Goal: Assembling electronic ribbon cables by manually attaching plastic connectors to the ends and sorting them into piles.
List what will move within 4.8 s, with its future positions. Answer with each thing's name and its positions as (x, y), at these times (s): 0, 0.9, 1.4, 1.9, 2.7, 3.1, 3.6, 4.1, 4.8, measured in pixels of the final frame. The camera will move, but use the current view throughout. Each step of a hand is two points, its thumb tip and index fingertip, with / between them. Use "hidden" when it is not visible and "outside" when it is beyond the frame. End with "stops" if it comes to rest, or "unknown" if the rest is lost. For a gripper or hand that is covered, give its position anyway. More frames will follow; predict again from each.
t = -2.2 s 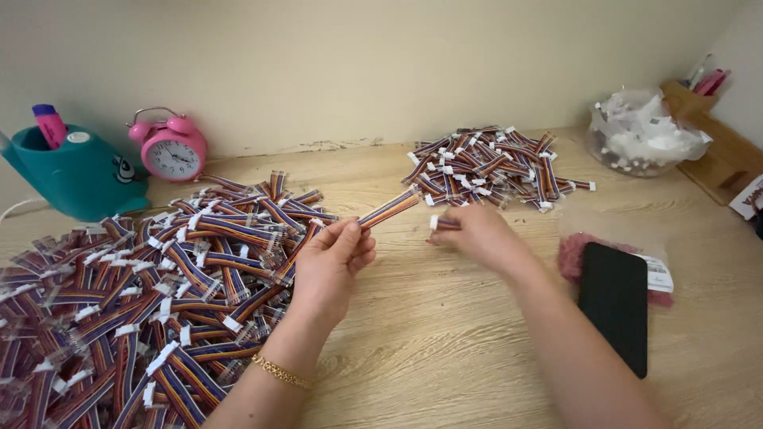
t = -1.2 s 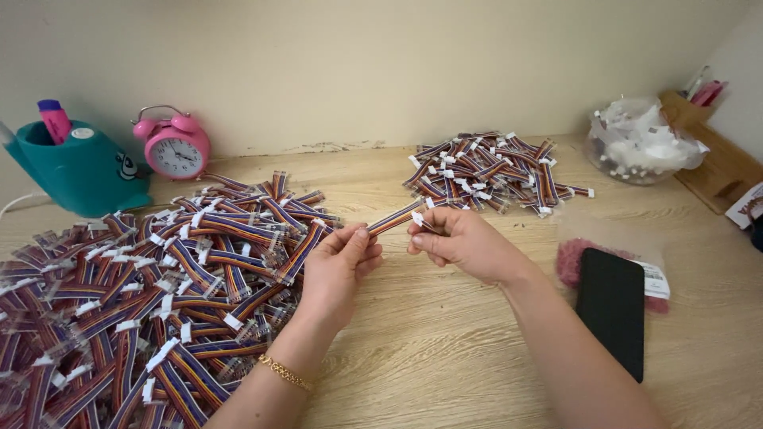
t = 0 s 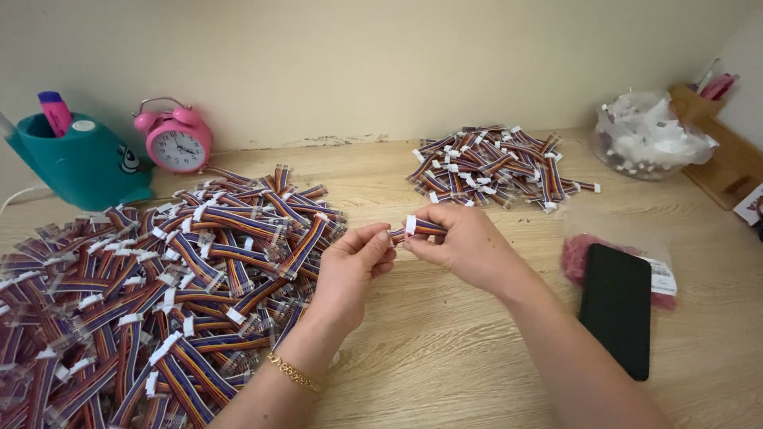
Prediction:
multicolored ribbon cable with white connector: (429, 228) (428, 240) (430, 229) (415, 242) (410, 242) (488, 187) (465, 194) (543, 224) (710, 290)
left hand: (386, 235)/(387, 228) (391, 240)/(387, 230) (384, 236)/(385, 226) (390, 239)/(392, 229) (387, 235)/(391, 225) (196, 177)/(204, 180) (374, 227)/(384, 209) (407, 276)/(413, 262) (432, 290)/(441, 265)
right hand: (406, 247)/(403, 226) (403, 253)/(401, 242) (410, 248)/(407, 227) (410, 240)/(411, 250) (406, 243)/(409, 254) (468, 186)/(481, 184) (447, 196)/(467, 198) (477, 206)/(466, 210) (681, 283)/(691, 270)

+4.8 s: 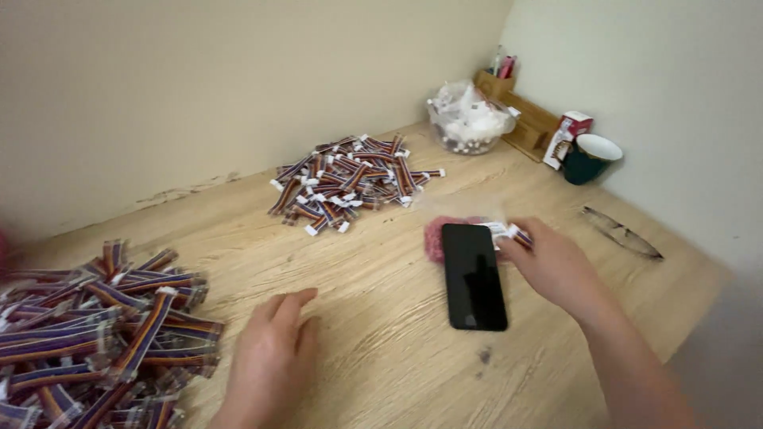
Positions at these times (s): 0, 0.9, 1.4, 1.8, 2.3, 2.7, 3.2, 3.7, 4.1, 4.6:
multicolored ribbon cable with white connector: (523, 238) (545, 248) (623, 246) (608, 247) (471, 245) (475, 262) (471, 225) (457, 183) (427, 177) (432, 207)
black smartphone: (473, 275) (516, 266) (602, 267) (585, 273) stops
clear plastic bag of pink pieces: (465, 231) (465, 231) (465, 231) (458, 234) (426, 264) (415, 269) (411, 249) (403, 233) (384, 225) (369, 232)
left hand: (308, 321)/(312, 292) (469, 312)/(458, 266) (454, 270)/(448, 217) (444, 269)/(433, 253) (369, 276)/(367, 250) (356, 271)/(360, 260) (346, 268)/(355, 259) (345, 268)/(355, 259) (376, 292)/(355, 232) (344, 249)/(345, 239)
right hand: (502, 240)/(510, 225) (530, 257)/(524, 256) (611, 253)/(607, 252) (598, 249)/(596, 256) (440, 258)/(465, 240) (457, 298)/(446, 242) (450, 233)/(447, 224) (436, 189)/(431, 194) (402, 181)/(401, 181) (410, 222)/(408, 165)

